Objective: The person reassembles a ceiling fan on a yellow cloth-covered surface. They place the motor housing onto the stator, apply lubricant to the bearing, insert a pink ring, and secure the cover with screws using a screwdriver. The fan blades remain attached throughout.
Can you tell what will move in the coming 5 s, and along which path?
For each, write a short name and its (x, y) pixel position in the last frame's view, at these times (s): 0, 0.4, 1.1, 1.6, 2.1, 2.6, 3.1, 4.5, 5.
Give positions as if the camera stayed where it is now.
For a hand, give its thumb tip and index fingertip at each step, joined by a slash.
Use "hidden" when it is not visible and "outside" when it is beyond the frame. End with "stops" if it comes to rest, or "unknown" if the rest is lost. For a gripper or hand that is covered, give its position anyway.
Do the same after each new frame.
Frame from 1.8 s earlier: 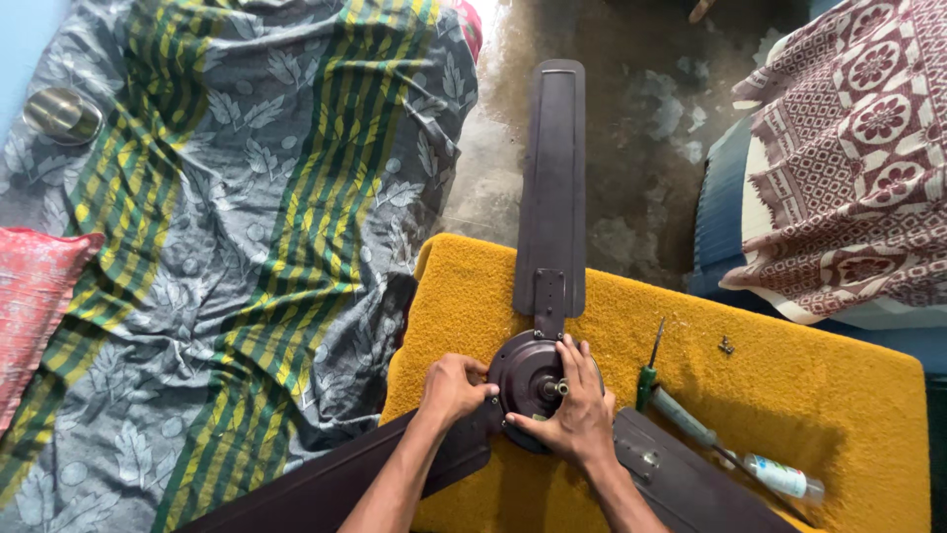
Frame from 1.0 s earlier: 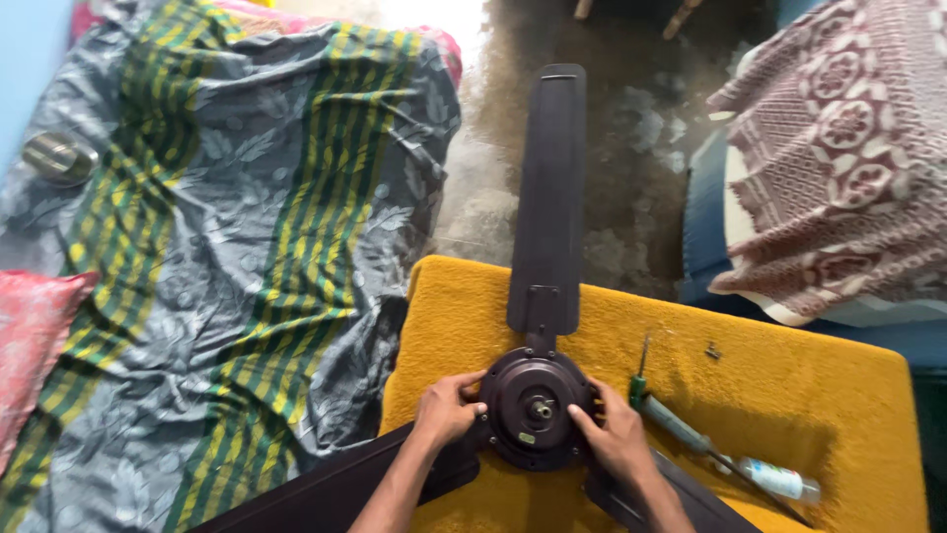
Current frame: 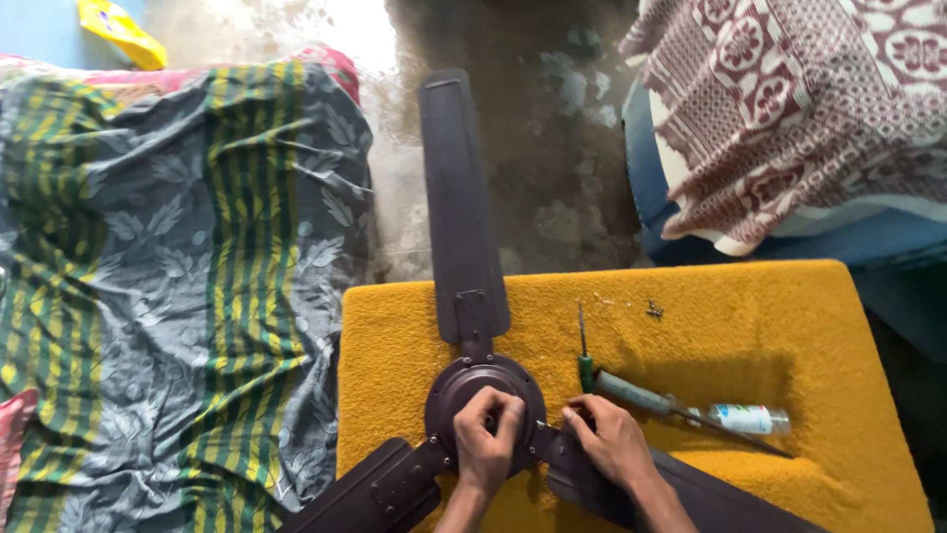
left hand: (518, 402)/(511, 411) (474, 377)/(481, 419) (482, 369)/(488, 376) (457, 361)/(447, 355) (459, 357)/(452, 363) (460, 355)/(444, 373) (459, 353)/(442, 375) (456, 374)/(445, 378) (449, 368)/(455, 363)

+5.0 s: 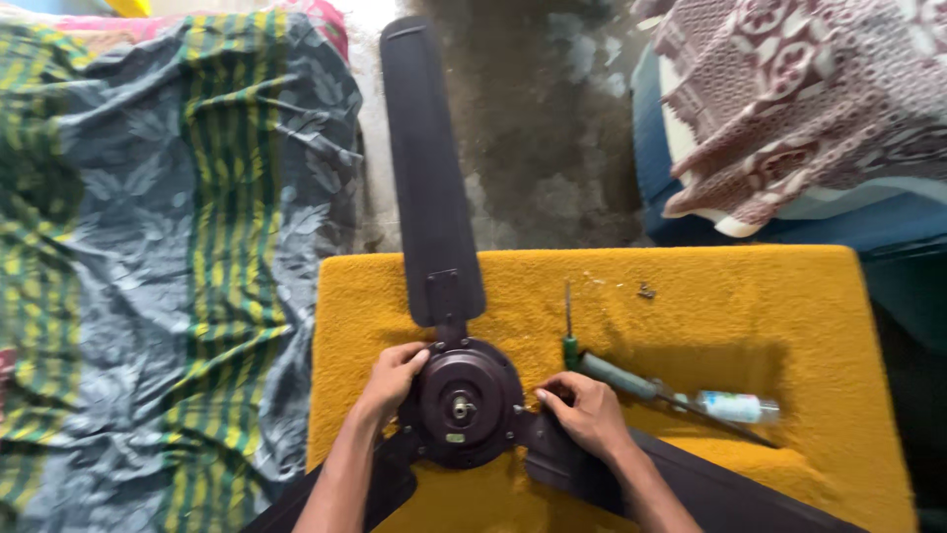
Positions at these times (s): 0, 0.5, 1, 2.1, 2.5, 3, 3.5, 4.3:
dark brown three-blade ceiling fan: (462, 403) (462, 401) (466, 397) (463, 397) (462, 397) (465, 404) (460, 405) (500, 441)
small metal screw: hidden (636, 290) (541, 358) (499, 362) (495, 361) hidden hidden hidden
left hand: (426, 350)/(433, 345) (437, 343)/(425, 347) (443, 340)/(429, 344) (439, 340)/(431, 347) (440, 340)/(430, 346) (429, 340)/(417, 340) (473, 375)/(472, 412) (537, 422)/(544, 444)
right hand: (540, 393)/(544, 389) (639, 294)/(641, 288) (547, 354)/(546, 348) (503, 363)/(502, 355) (502, 367)/(497, 355) (567, 343)/(576, 332) (506, 371)/(510, 355) (529, 383)/(532, 408)

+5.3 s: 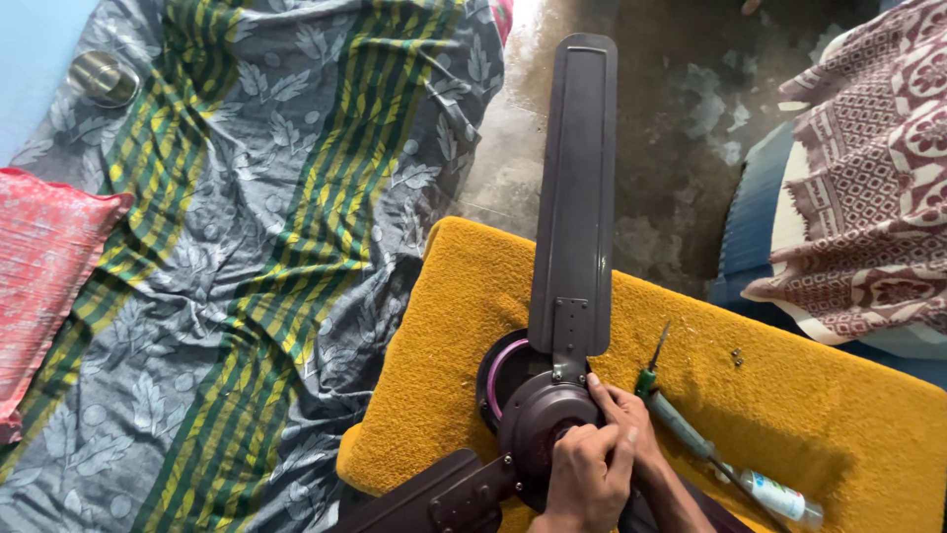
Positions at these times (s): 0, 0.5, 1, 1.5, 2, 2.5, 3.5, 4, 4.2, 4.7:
dark brown three-blade ceiling fan: (559, 437) (570, 438) (568, 432) (556, 416) (553, 411) (553, 411) (545, 404) (541, 398) stops
left hand: (633, 431)/(620, 453) (503, 379)/(482, 344) (499, 346)/(491, 327) (508, 413)/(488, 407) (505, 412)/(486, 403) (505, 421)/(474, 394) (501, 419)/(479, 401) (499, 424)/(480, 401) (498, 424)/(479, 400) (495, 421)/(477, 386)
right hand: (592, 378)/(584, 405) (606, 374)/(587, 394) (602, 367)/(585, 392) (585, 353)/(579, 378) (576, 358)/(586, 372) (571, 357)/(584, 353) (551, 366)/(575, 340) (555, 419)/(563, 339) (558, 439)/(561, 339) (559, 435)/(556, 339)

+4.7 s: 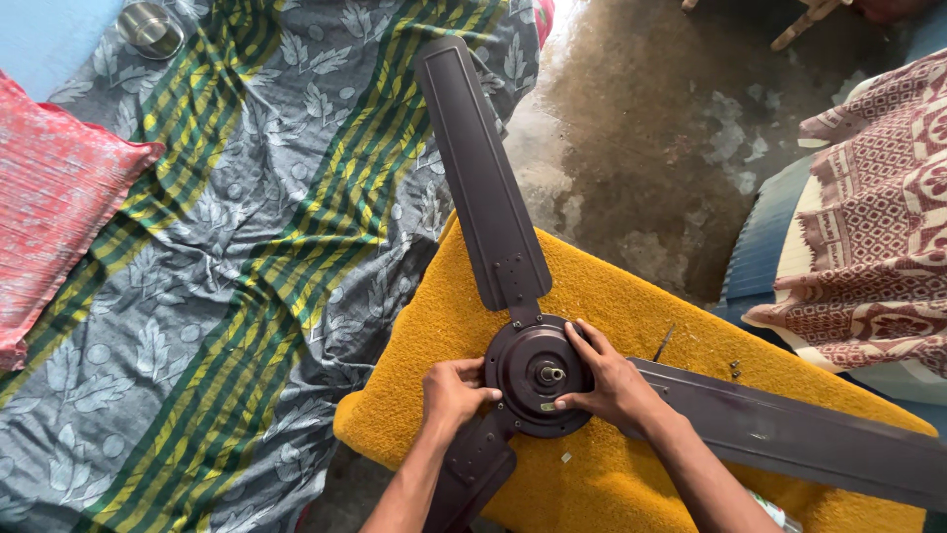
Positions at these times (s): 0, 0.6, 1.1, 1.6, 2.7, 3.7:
right hand: (557, 408)/(564, 320) (553, 410)/(565, 321) (553, 410)/(565, 318) (560, 404)/(569, 310) (583, 358)/(566, 339) (586, 370)/(577, 332)

